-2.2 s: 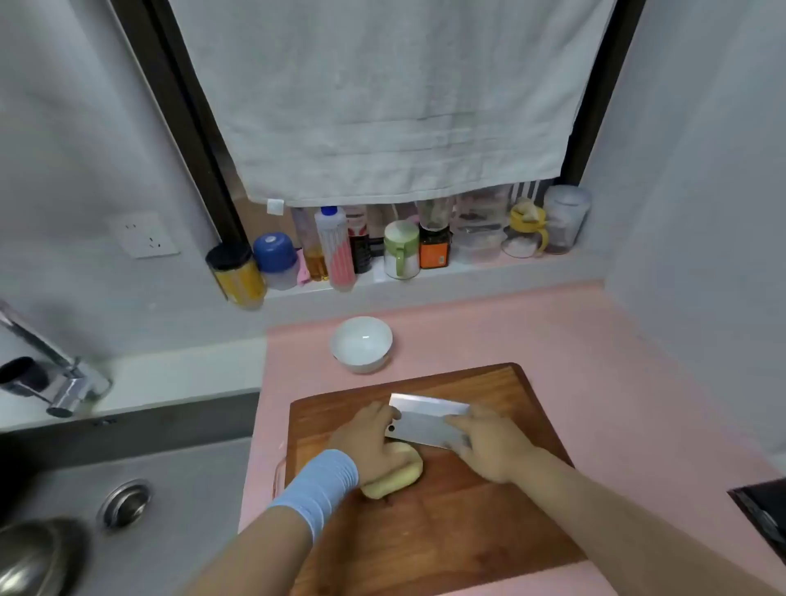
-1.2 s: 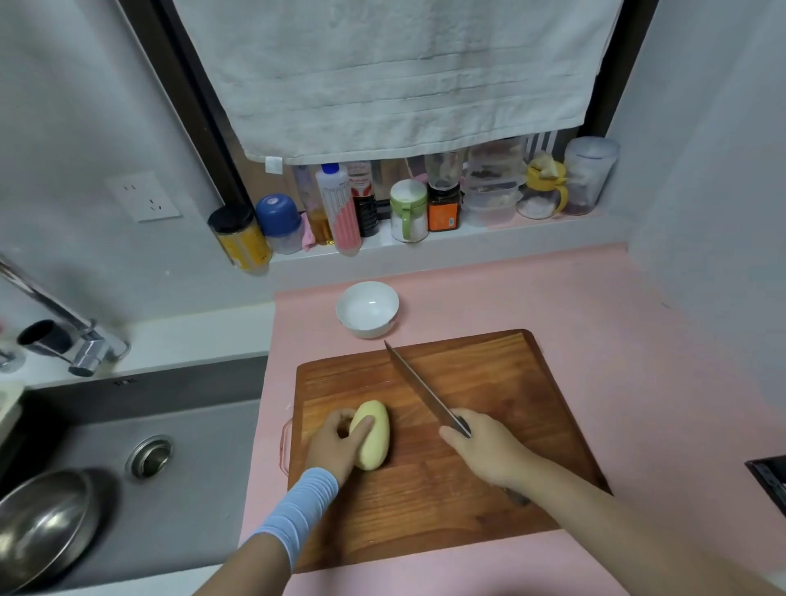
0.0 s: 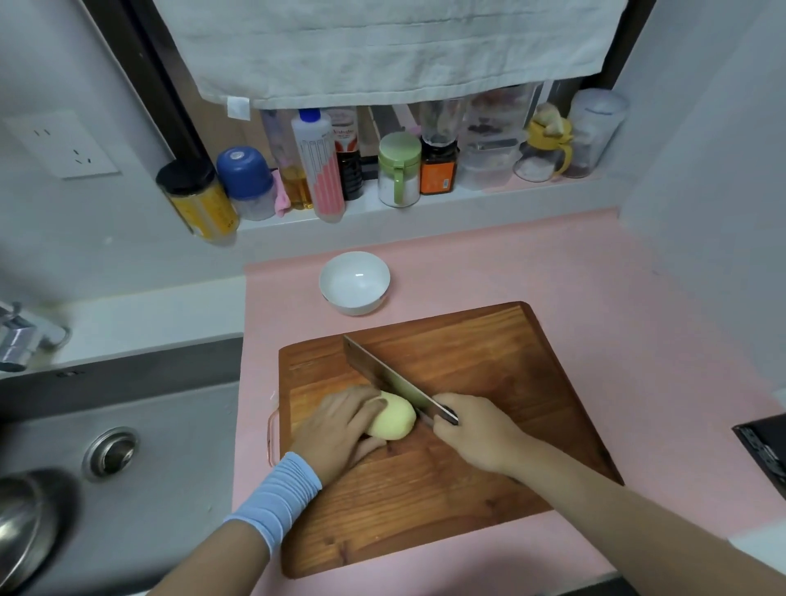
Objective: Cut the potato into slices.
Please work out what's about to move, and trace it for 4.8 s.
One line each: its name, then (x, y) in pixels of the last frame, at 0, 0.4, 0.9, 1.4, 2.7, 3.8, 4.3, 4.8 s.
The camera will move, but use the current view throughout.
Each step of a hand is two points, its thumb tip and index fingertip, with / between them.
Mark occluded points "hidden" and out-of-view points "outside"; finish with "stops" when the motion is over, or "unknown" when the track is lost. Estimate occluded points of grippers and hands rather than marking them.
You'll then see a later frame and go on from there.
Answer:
steel cleaver: (397, 383) (406, 376) (398, 369) (383, 365) (383, 363) (376, 359) (391, 365) (385, 361)
peeled potato: (387, 417) (380, 399) (383, 396) (385, 393) (388, 394) (386, 394) (386, 395) (391, 399)
left hand: (389, 438)/(380, 402) (371, 408)/(369, 378) (388, 421)/(385, 398) (396, 420)/(388, 392) (394, 416)/(385, 392) (394, 416)/(384, 391) (394, 419)/(385, 393) (395, 419)/(391, 392)
right hand: (432, 418)/(440, 431) (443, 411)/(448, 425) (439, 398)/(434, 407) (426, 382)/(414, 372) (433, 380)/(442, 395) (418, 375)/(430, 389) (438, 382)/(450, 395) (430, 378)/(441, 391)

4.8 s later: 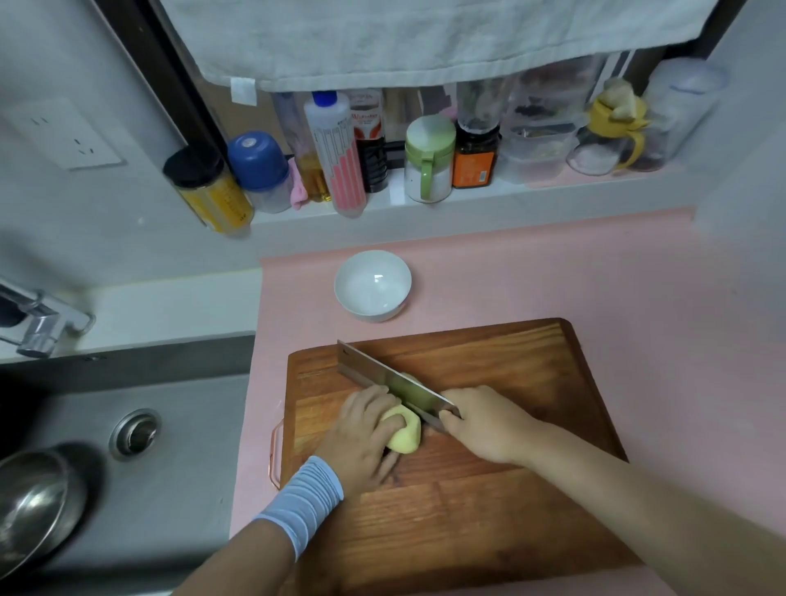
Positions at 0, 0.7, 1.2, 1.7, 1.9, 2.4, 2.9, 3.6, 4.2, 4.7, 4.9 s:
steel cleaver: (395, 386) (449, 342) (429, 331) (384, 344) (403, 349) (480, 386) (468, 409) (484, 413) (479, 400) (468, 396) (486, 408)
peeled potato: (399, 428) (435, 453) (425, 450) (425, 450) (425, 450) (444, 433) (463, 431) (462, 428) stops
oval potato slice: (409, 379) (409, 379) (402, 389) (339, 372) (332, 375) stops
left hand: (403, 447)/(400, 419) (452, 462)/(447, 425) (400, 394)/(403, 377) (342, 388)/(335, 375) (367, 396)/(371, 386) (453, 461)/(427, 415) (463, 444)/(458, 425) stops
right hand: (445, 409)/(456, 427) (495, 378)/(508, 401) (470, 369)/(480, 392) (428, 376)/(437, 394) (448, 384)/(460, 407) (525, 430)/(522, 445) (528, 443)/(507, 424) (541, 449)/(536, 457) (533, 435)/(546, 459) (520, 433)/(530, 457) (538, 445)/(545, 467)

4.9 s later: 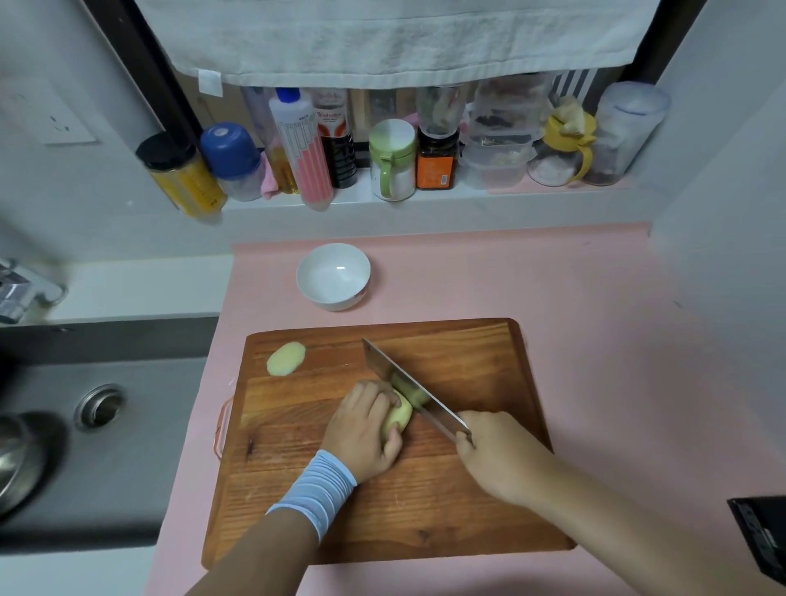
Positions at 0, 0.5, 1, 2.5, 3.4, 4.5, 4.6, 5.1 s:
steel cleaver: (415, 392) (413, 388) (463, 327) (395, 392) (398, 387) (393, 388) stops
peeled potato: (395, 413) (395, 413) (384, 427) (392, 416) stops
small potato slice: hidden (424, 382) (422, 383) (408, 347) stops
left hand: (393, 425)/(393, 406) (393, 424)/(394, 406) (418, 395)/(419, 374) (388, 424)/(386, 405) (390, 423)/(388, 406) (390, 422)/(387, 405) (390, 424)/(388, 406) (391, 431)/(389, 410)
right hand: (458, 429)/(463, 450) (452, 420)/(454, 441) (497, 370)/(503, 393) (443, 430)/(434, 428) (445, 427)/(448, 448) (432, 427)/(432, 441) (429, 426)/(428, 436) (432, 426)/(424, 429)

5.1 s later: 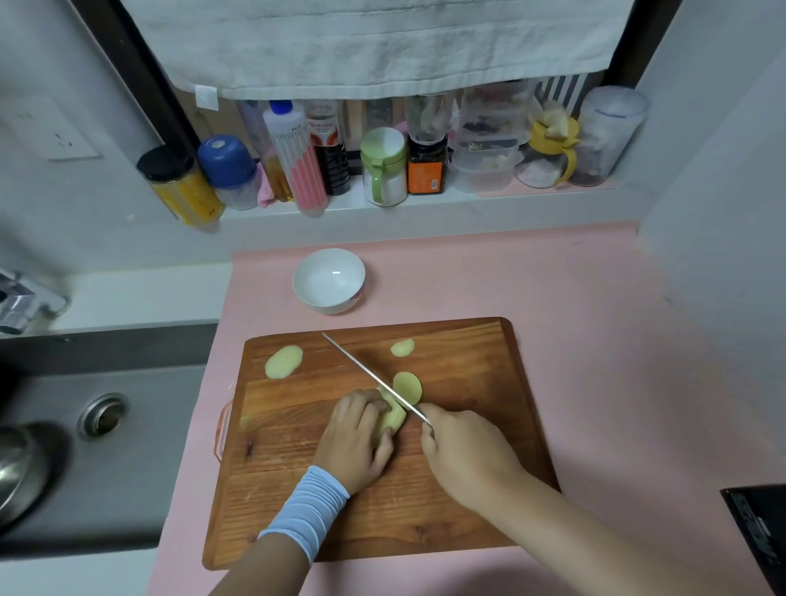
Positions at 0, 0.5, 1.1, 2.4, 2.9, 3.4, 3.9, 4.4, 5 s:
right hand: (425, 421)/(418, 424) (430, 432)/(427, 442) (430, 420)/(436, 439) (435, 426)/(439, 444) (429, 431)/(432, 446) (428, 422)/(426, 432) (426, 435)/(426, 449) (421, 425)/(429, 444) (429, 431)/(434, 448)

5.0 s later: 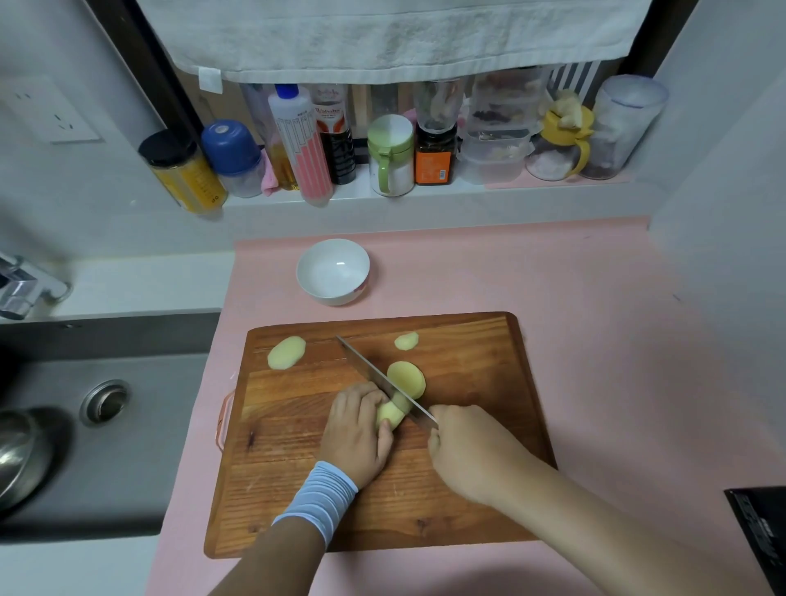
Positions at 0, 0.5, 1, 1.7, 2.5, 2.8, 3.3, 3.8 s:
steel cleaver: (388, 385) (385, 383) (382, 384) (379, 381) (359, 393) (371, 395) (369, 385) (365, 384)
right hand: (434, 426)/(438, 444) (427, 423)/(429, 439) (426, 424)/(428, 440) (419, 423)/(417, 431) (407, 432)/(400, 425) (418, 438)/(414, 448) (414, 425)/(417, 446) (411, 428)/(414, 446)

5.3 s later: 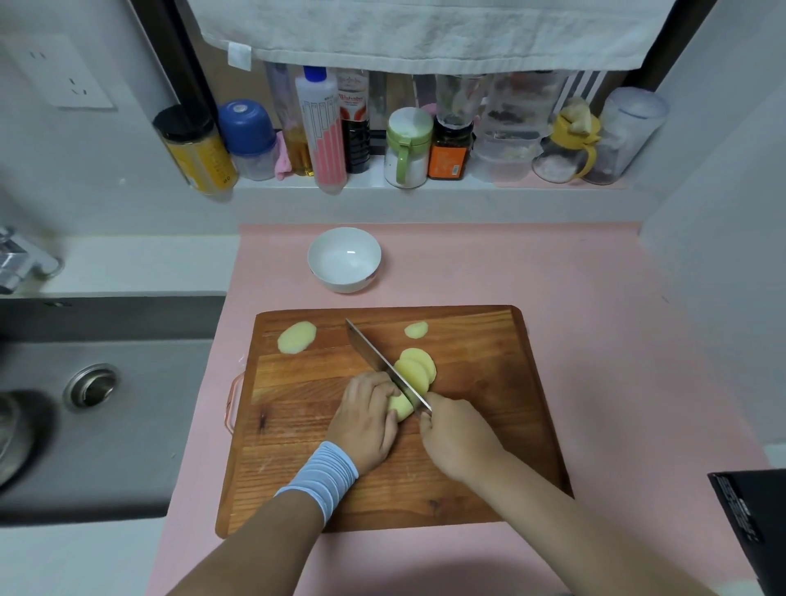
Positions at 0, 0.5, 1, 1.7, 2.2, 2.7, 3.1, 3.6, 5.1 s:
steel cleaver: (388, 369) (410, 374) (396, 370) (405, 398) (407, 387) (413, 359) (383, 385) (392, 388) (396, 382)
round potato slice: hidden hidden hidden (410, 384) (408, 361) (405, 341) stops
left hand: (390, 409)/(391, 391) (391, 412)/(394, 391) (340, 377)/(343, 359) (431, 378)/(418, 381) (426, 374)/(427, 347) (352, 357)/(354, 355) (390, 411)/(386, 392) (387, 409)/(385, 393) (383, 406)/(382, 394)
right hand: (423, 410)/(417, 415) (446, 404)/(444, 423) (440, 410)/(422, 406) (458, 414)/(435, 388) (464, 408)/(437, 377) (454, 399)/(444, 412) (430, 426)/(416, 416) (440, 438)/(424, 428) (436, 428)/(435, 439)

